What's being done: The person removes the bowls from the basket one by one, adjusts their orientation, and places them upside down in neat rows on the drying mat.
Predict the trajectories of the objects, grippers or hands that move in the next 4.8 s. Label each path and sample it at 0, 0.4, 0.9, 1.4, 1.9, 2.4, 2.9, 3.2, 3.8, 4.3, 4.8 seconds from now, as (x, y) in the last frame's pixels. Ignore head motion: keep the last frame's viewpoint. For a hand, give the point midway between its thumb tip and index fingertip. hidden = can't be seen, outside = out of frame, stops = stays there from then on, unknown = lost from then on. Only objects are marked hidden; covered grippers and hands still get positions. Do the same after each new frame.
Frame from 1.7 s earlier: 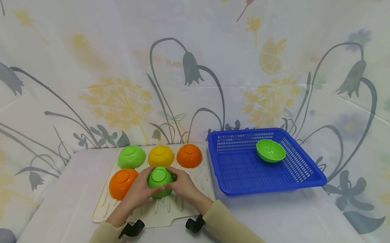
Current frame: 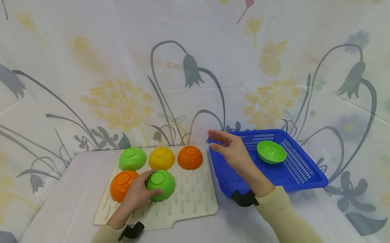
green plastic bowl: (272, 153) (272, 153) (272, 153) (268, 155) (265, 159) (263, 157) (259, 155) (252, 154) (235, 161) (220, 174) (205, 184)
right hand: (211, 138) (254, 124) (275, 137) (273, 145) (273, 150) (274, 150) (269, 146) (261, 145) (245, 151) (230, 161) (217, 170)

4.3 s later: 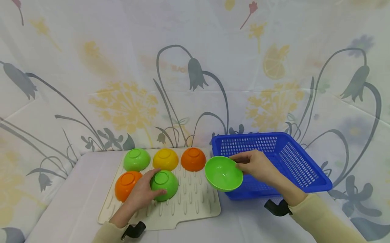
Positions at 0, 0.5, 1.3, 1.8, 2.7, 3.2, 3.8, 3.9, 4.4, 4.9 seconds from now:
green plastic bowl: (224, 174) (209, 185) (196, 193) (195, 192) (188, 187) (189, 189) (188, 188) (187, 188) (189, 189) (192, 191)
left hand: (166, 179) (176, 181) (192, 190) (188, 187) (186, 190) (187, 196) (183, 183) (184, 184) (190, 188) (191, 188)
right hand: (234, 163) (220, 171) (210, 179) (210, 178) (203, 180) (199, 180) (200, 180) (201, 179) (196, 184) (200, 187)

